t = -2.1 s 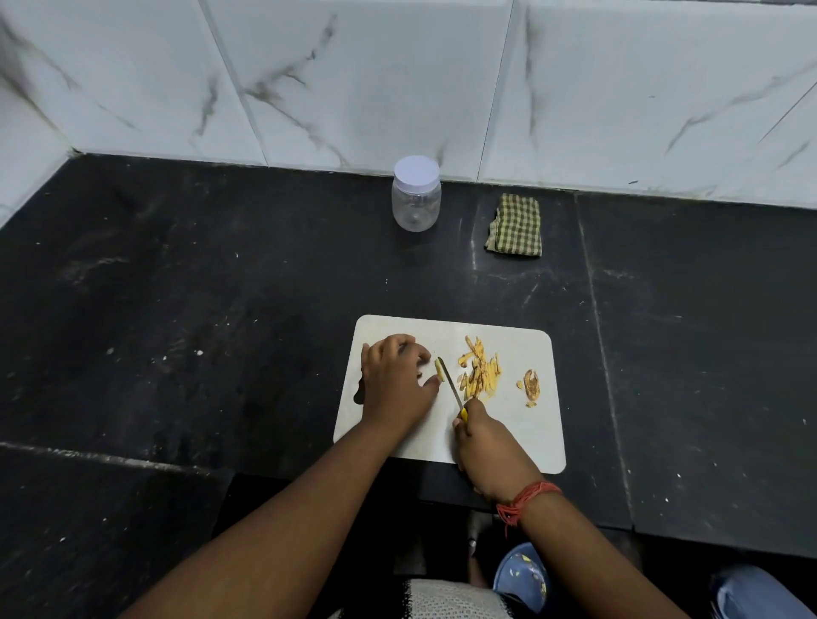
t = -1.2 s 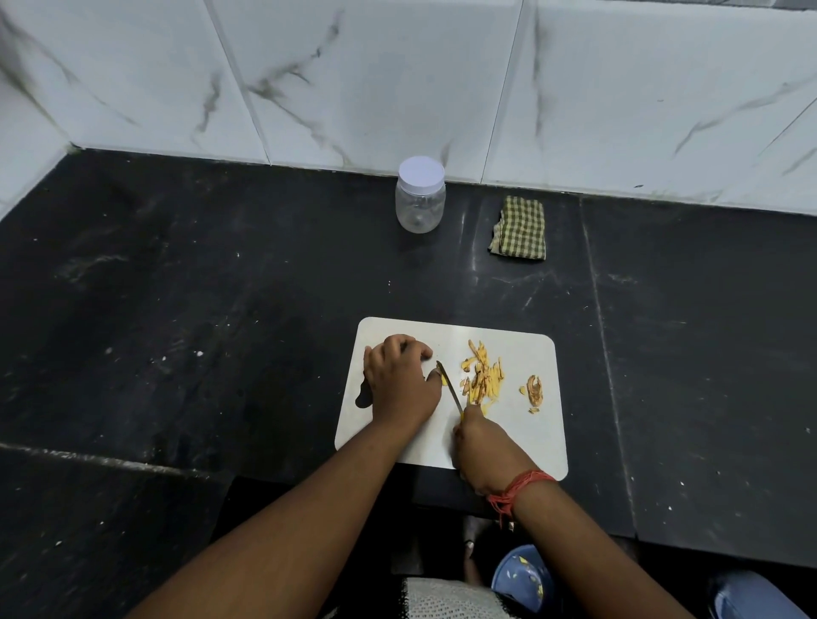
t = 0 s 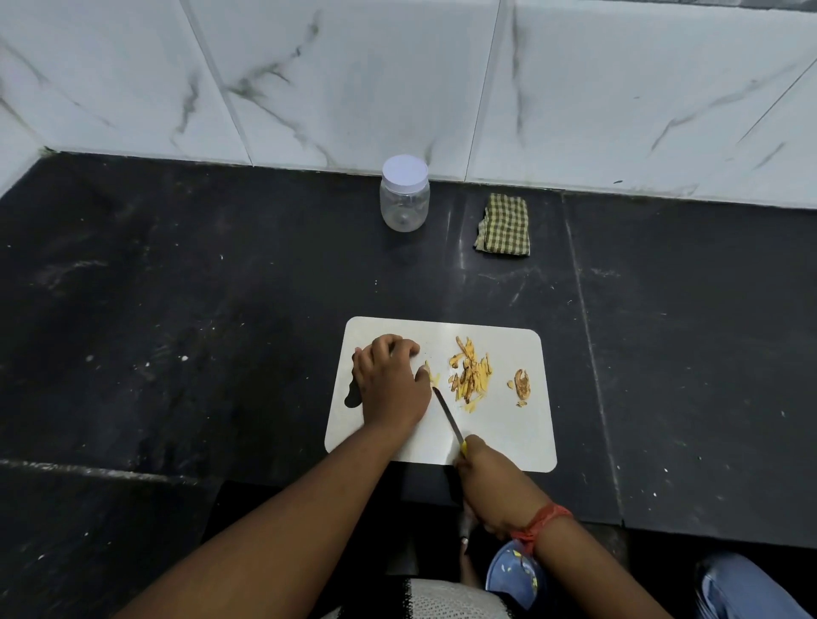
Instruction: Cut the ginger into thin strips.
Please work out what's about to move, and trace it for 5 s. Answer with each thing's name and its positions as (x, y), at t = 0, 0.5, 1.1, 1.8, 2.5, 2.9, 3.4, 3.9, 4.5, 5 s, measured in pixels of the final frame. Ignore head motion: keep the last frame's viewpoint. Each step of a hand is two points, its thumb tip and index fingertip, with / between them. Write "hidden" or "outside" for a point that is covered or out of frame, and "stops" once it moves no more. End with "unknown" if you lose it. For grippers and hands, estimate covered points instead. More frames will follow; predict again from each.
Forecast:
yellow-handled knife: (461, 440) (486, 428) (498, 423) (476, 414) (462, 412) (459, 409) (447, 409) (440, 405) stops
small piece of ginger: (430, 376) hidden hidden (402, 376) (406, 367) (409, 368) (421, 375) stops
left hand: (421, 367)/(416, 353) (420, 376)/(426, 373) (436, 381)/(440, 373) (387, 385)/(389, 370) (394, 371)/(389, 368) (401, 372)/(403, 367) (413, 374)/(414, 368) (414, 372)/(417, 373) (410, 375)/(414, 379) (409, 375)/(414, 379)
right hand: (462, 461)/(460, 464) (476, 433)/(481, 449) (486, 429)/(493, 447) (465, 418)/(469, 436) (451, 417)/(456, 433) (447, 417)/(452, 431) (439, 417)/(447, 427) (436, 416)/(443, 425) (433, 417)/(439, 424) (430, 412)/(440, 423)

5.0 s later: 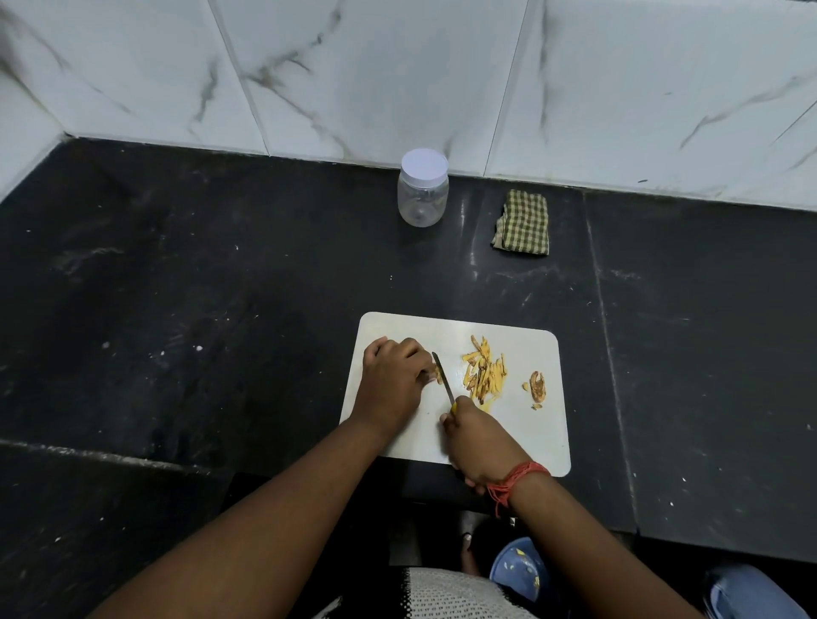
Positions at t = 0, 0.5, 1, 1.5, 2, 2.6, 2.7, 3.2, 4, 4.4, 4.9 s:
yellow-handled knife: (453, 403) (454, 410) (474, 443) (462, 412) (456, 409) (454, 411) (454, 412) (469, 441) (454, 413) stops
right hand: (445, 411)/(453, 422) (447, 426)/(457, 431) (477, 462)/(473, 460) (452, 421)/(461, 433) (448, 423)/(456, 430) (446, 431)/(454, 435) (445, 429)/(455, 435) (463, 461)/(467, 466) (442, 419)/(455, 435) (440, 426)/(450, 435) (443, 427)/(454, 430)

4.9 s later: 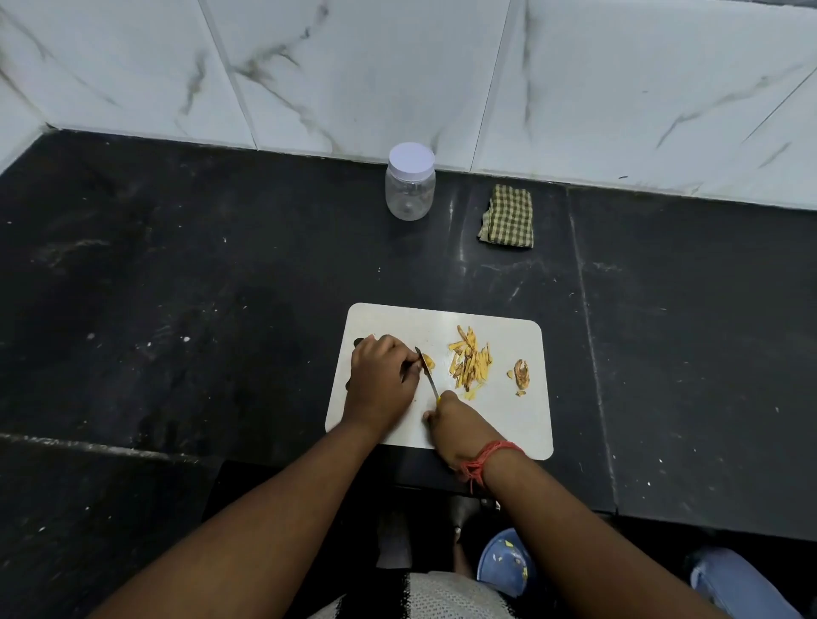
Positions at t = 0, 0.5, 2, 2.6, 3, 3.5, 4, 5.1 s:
yellow-handled knife: (437, 396) (438, 401) (454, 387) (449, 396) (448, 403) (450, 401) (446, 400) (436, 404)
right hand: (430, 413)/(440, 415) (430, 418)/(439, 420) (441, 387)/(444, 414) (437, 399)/(443, 417) (436, 407)/(446, 425) (439, 406)/(447, 423) (435, 403)/(443, 420) (427, 411)/(435, 426)

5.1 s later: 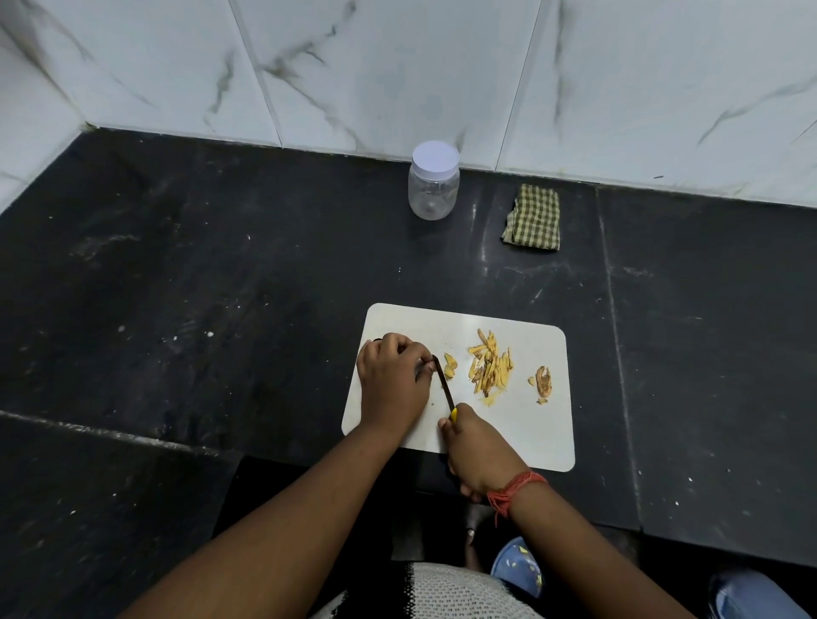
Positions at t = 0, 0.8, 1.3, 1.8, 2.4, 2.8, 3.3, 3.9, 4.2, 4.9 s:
yellow-handled knife: (453, 410) (457, 413) (457, 418) (479, 430) (486, 417) (467, 420) (465, 421) (460, 418) (462, 425) (487, 424)
right hand: (444, 416)/(452, 432) (451, 437)/(456, 440) (456, 447)/(457, 447) (464, 435)/(471, 456) (473, 417)/(482, 444) (456, 426)/(464, 444) (451, 427)/(461, 445) (445, 428)/(455, 445) (448, 440)/(460, 451) (472, 427)/(484, 452)

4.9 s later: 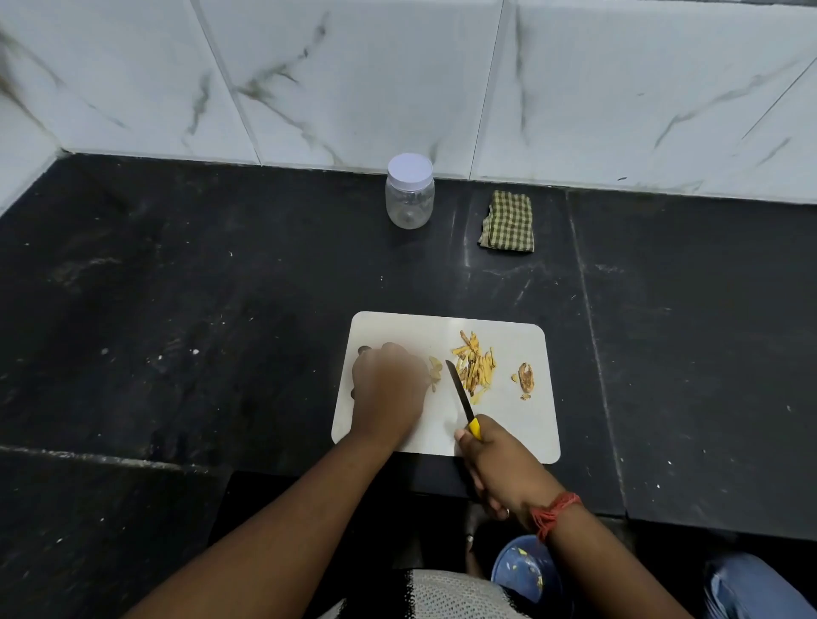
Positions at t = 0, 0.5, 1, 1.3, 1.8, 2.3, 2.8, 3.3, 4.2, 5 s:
yellow-handled knife: (472, 421) (481, 417) (490, 426) (505, 429) (499, 428) (501, 422) (517, 409) (489, 402) (451, 411) (436, 405)
left hand: (423, 377)/(421, 373) (427, 374)/(428, 372) (435, 414)/(439, 416) (464, 393)/(464, 396) (404, 396)/(406, 386) (442, 380)/(439, 379) (441, 383)/(438, 374) (422, 380)/(419, 371) (408, 375)/(410, 366) (408, 375)/(405, 372)
right hand: (458, 425)/(470, 449) (465, 421)/(478, 445) (472, 431)/(487, 452) (486, 434)/(502, 457) (480, 432)/(494, 455) (482, 425)/(494, 449) (497, 410)/(509, 434) (472, 403)/(481, 423) (444, 417)/(449, 434) (445, 441)/(440, 425)

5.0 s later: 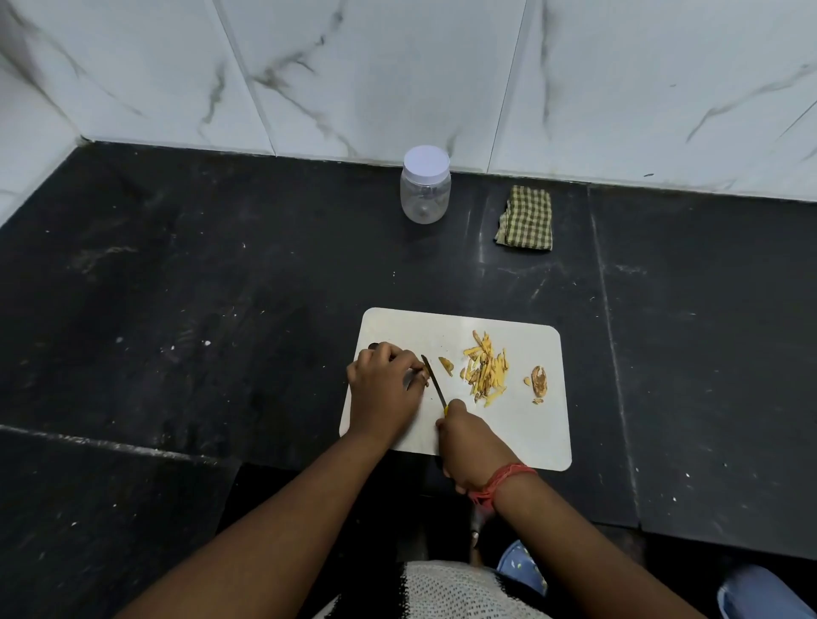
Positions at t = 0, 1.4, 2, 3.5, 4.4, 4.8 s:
yellow-handled knife: (446, 406) (452, 409) (444, 405) (467, 421) (491, 397) (507, 390)
small piece of ginger: (424, 373) (427, 373) (425, 372) (429, 372) (440, 376) (471, 377)
left hand: (418, 374)/(415, 371) (417, 368)/(415, 362) (416, 370)/(415, 367) (409, 364)/(417, 358) (429, 374)/(436, 369) (453, 375)/(464, 373)
right hand: (454, 443)/(449, 427) (447, 423)/(450, 430) (453, 440)/(449, 427) (456, 428)/(463, 442) (478, 402)/(480, 411) (492, 394)/(499, 410)

